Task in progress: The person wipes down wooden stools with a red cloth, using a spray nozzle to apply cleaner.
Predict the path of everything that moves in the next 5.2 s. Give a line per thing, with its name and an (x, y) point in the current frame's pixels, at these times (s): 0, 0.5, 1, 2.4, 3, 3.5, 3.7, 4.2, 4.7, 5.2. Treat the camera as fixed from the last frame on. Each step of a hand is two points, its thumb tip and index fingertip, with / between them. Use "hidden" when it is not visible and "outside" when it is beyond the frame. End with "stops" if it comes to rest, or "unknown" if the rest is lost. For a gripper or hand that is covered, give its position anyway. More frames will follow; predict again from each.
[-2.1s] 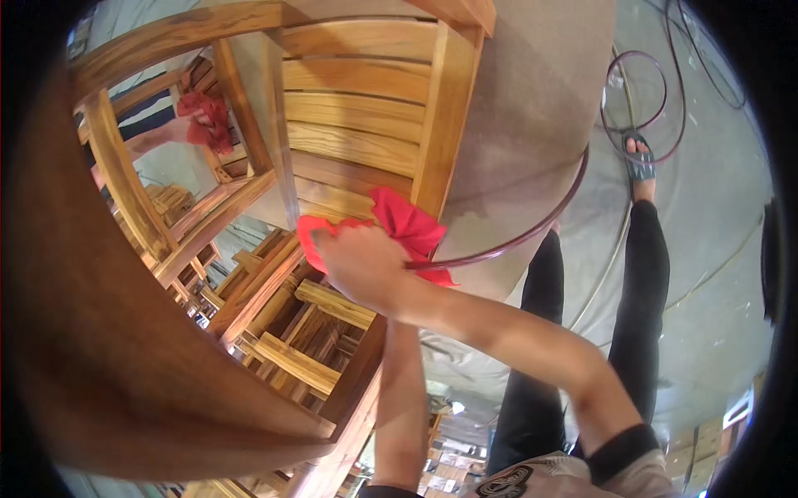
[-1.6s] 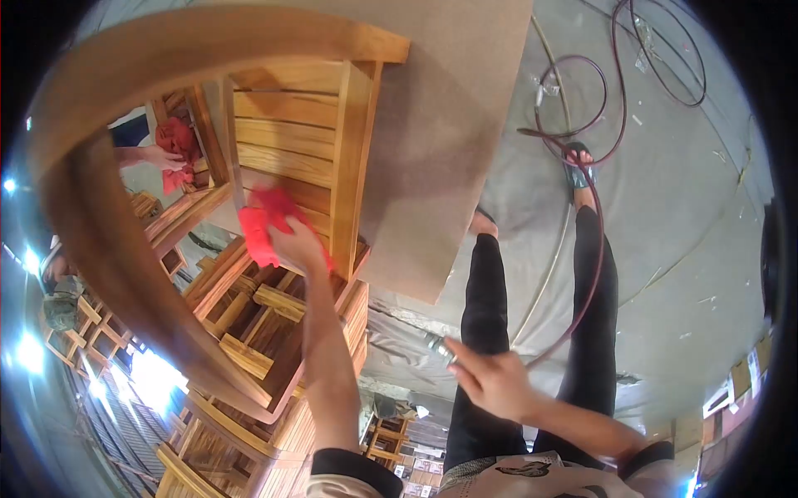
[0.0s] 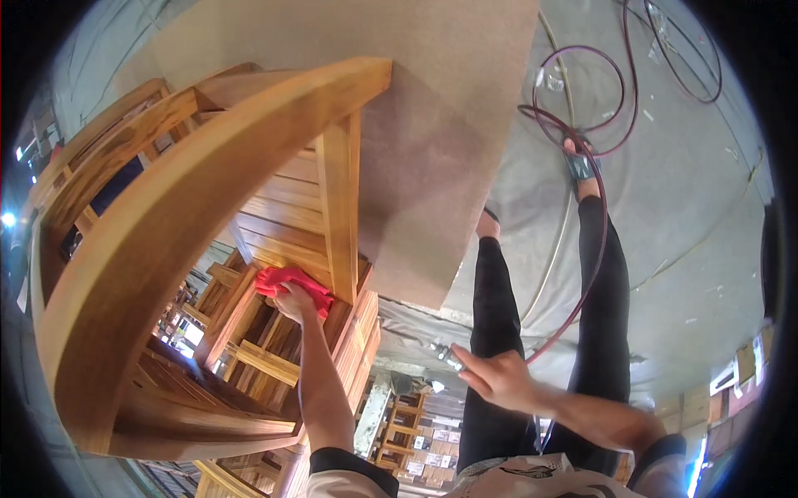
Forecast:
red cloth: (294, 285) (269, 173) (239, 230) (234, 158) (231, 153) (356, 140) (374, 156) (240, 101) (269, 97) (228, 123)
metal spray nozzle with hose: (449, 357) (452, 347) (443, 340) (436, 390) (459, 400) (427, 416) (439, 403) (431, 392) (433, 392) (437, 401)
left hand: (275, 271)/(273, 286) (219, 179)/(218, 183) (210, 210)/(224, 216) (203, 133)/(200, 145) (242, 128)/(218, 120) (374, 152)/(328, 132) (353, 165)/(316, 135) (213, 91)/(192, 84) (277, 127)/(257, 105) (258, 144)/(238, 132)
right hand: (464, 376)/(456, 345) (466, 368)/(460, 336) (458, 361)/(453, 326) (457, 420)/(449, 378) (472, 431)/(472, 385) (449, 445)/(445, 400) (455, 435)/(456, 388) (444, 424)/(444, 380) (446, 429)/(446, 381) (455, 438)/(457, 387)

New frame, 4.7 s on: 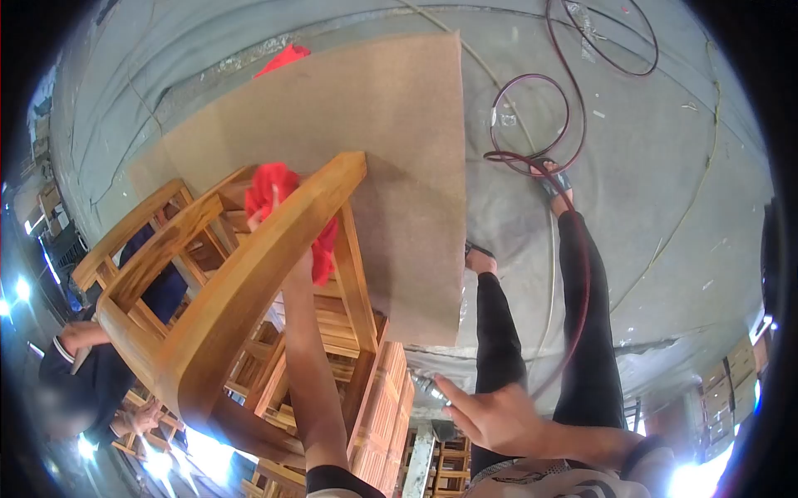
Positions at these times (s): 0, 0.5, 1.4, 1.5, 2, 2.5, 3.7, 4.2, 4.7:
red cloth: (281, 199) (253, 221) (254, 212) (253, 220) (366, 231) (353, 227) (308, 313) (301, 255) (355, 331)
metal spray nozzle with hose: (431, 390) (431, 392) (448, 389) (446, 389) (469, 409) (438, 395) (442, 375) (422, 411) (476, 448)
left hand: (291, 222)/(273, 206) (279, 235)/(261, 227) (281, 222)/(259, 216) (251, 219)/(233, 219) (374, 236)/(337, 229) (359, 217)/(321, 213) (265, 306)/(270, 311) (265, 252)/(250, 253) (334, 323)/(329, 325)
right hand: (449, 418)/(438, 379) (453, 420)/(443, 378) (466, 412)/(454, 376) (469, 414)/(456, 376) (488, 430)/(476, 392) (458, 416)/(445, 383) (459, 399)/(450, 364) (436, 431)/(426, 401) (488, 466)/(483, 437)

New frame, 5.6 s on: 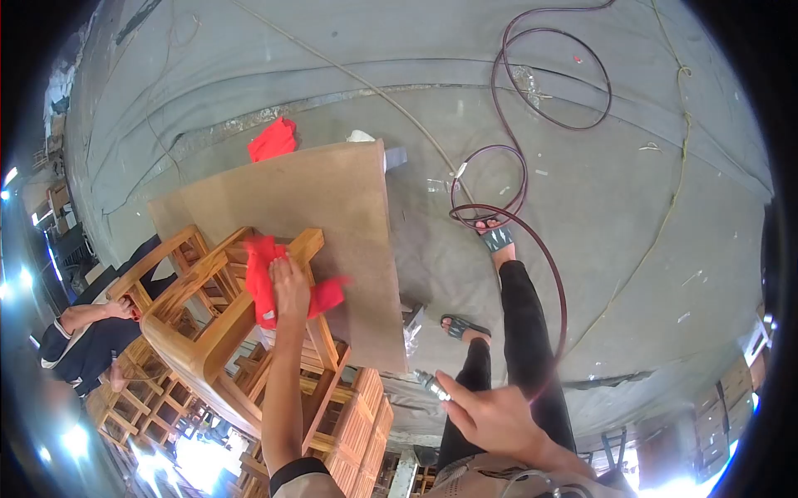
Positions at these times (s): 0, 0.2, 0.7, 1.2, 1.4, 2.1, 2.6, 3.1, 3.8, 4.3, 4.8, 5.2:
red cloth: (274, 284) (290, 262) (206, 334) (241, 421) (263, 434) (331, 366) (341, 357) (256, 412) (231, 404) (167, 357) (157, 284) (200, 244)
metal spray nozzle with hose: (433, 386) (437, 370) (400, 425) (347, 464) (329, 462) (343, 457) (345, 450) (334, 451) (335, 459) (325, 454) (279, 391) (317, 367)
left hand: (295, 271)/(287, 253) (320, 241)/(314, 228) (225, 350)/(210, 333) (269, 435)/(242, 429) (287, 446)/(263, 442) (340, 371)/(333, 366) (356, 367)/(352, 364) (259, 414)/(254, 413) (236, 408)/(235, 405) (152, 340)/(149, 329) (173, 277)/(177, 280) (226, 246)/(224, 249)
right hand: (449, 408)/(443, 378) (452, 397)/(449, 367) (414, 448)/(404, 423) (353, 475)/(347, 457) (330, 473)/(329, 456) (340, 463)/(343, 449) (340, 459)/(347, 447) (332, 462)/(338, 449) (333, 467)/(337, 452) (328, 465)/(325, 449) (286, 410)/(280, 384) (317, 383)/(325, 359)

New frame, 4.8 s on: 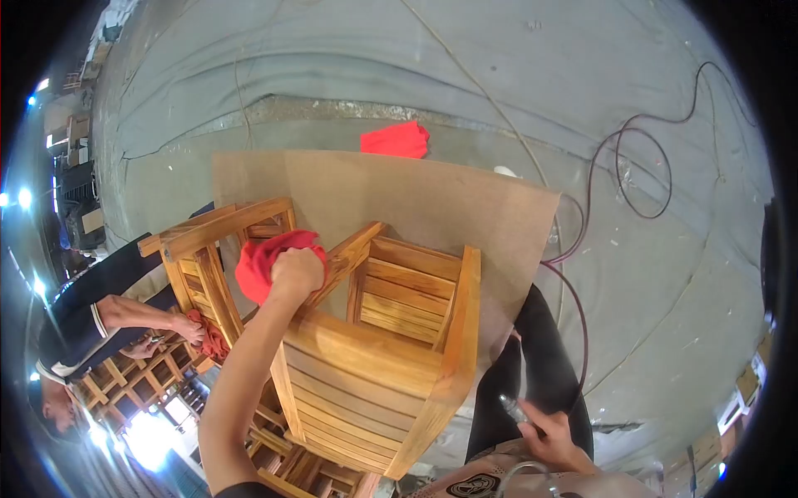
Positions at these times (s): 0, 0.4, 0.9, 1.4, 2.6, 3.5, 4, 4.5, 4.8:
red cloth: (272, 263) (322, 227) (335, 231) (344, 411) (397, 463) outside outside (311, 417) (259, 361)
metal spray nozzle with hose: (514, 410) (530, 384) (542, 364) (497, 417) hidden hidden outside outside outside
left hand: (311, 260)/(304, 265) (359, 238)/(350, 242) (345, 244)/(336, 247) (347, 393)/(301, 393) (391, 461)/(379, 449) outside outside (327, 419)/(283, 414) (279, 364)/(255, 357)
right hand: (521, 427)/(522, 401) (534, 398)/(539, 376) (547, 383)/(551, 355) (507, 435)/(506, 410) unknown

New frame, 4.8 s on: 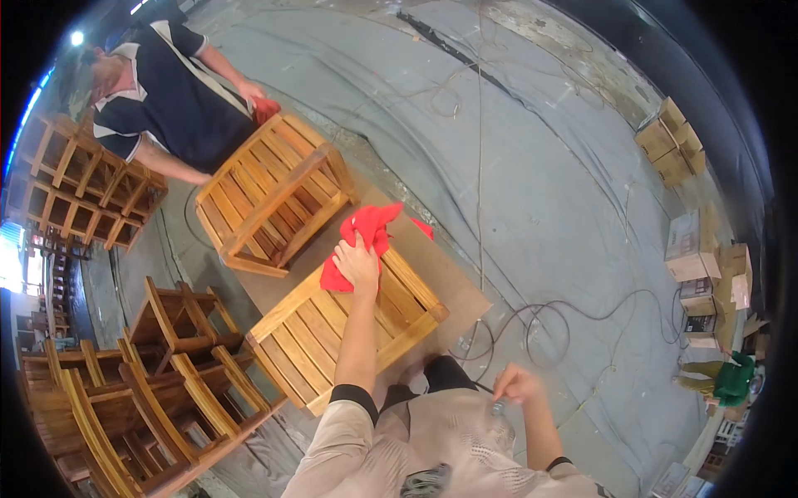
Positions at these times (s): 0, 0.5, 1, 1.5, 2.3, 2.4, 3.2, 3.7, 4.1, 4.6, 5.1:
red cloth: (360, 243) (423, 321) (410, 280) (352, 250) (372, 360) (338, 365) (344, 420) (380, 366) (407, 325) (473, 340) (280, 406)
metal spray nozzle with hose: (499, 405) (497, 373) (466, 389) (461, 391) (386, 439) (378, 445) (397, 407) (433, 391) (446, 385) (434, 342) (420, 290)
left hand: (371, 251)/(361, 239) (424, 340)/(434, 332) (430, 297)/(422, 289) (385, 266)/(370, 251) (352, 379)/(349, 366) (319, 372)/(314, 362) (359, 432)/(356, 426) (389, 375)/(391, 376) (414, 350)/(412, 350) (448, 373)/(455, 374) (266, 415)/(273, 415)
right hand: (510, 391)/(493, 394) (497, 376)/(493, 369) (468, 395)/(465, 387) (463, 402)/(460, 388) (396, 444)/(391, 431) (388, 446)/(382, 432) (400, 407)/(401, 399) (433, 395)/(434, 389) (451, 389)/(448, 382) (427, 402)/(435, 399) (411, 291)/(425, 293)

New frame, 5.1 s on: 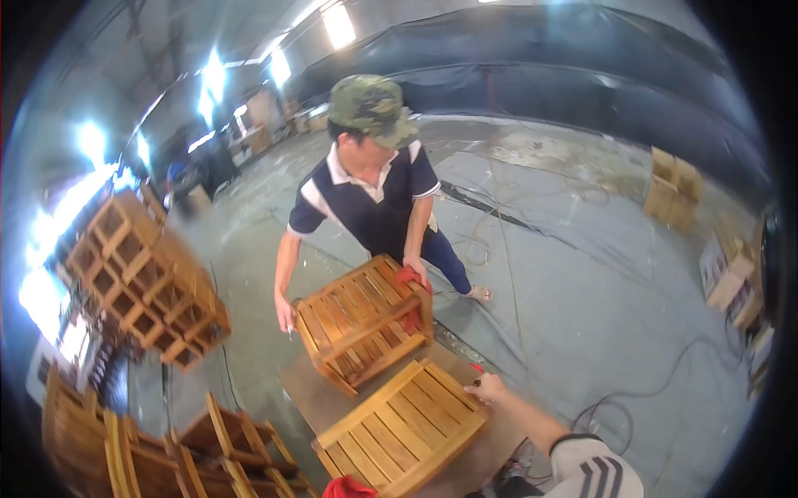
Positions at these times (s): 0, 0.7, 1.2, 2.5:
metal spray nozzle with hose: (474, 387) (598, 462) outside hidden
slatted wooden stool: (401, 432) (515, 442) (644, 448) hidden
left hand: (334, 492)/outside (561, 350)/(550, 351) (680, 396)/(670, 400) unknown
right hand: (467, 388)/(479, 391) (588, 439)/(587, 454) outside unknown

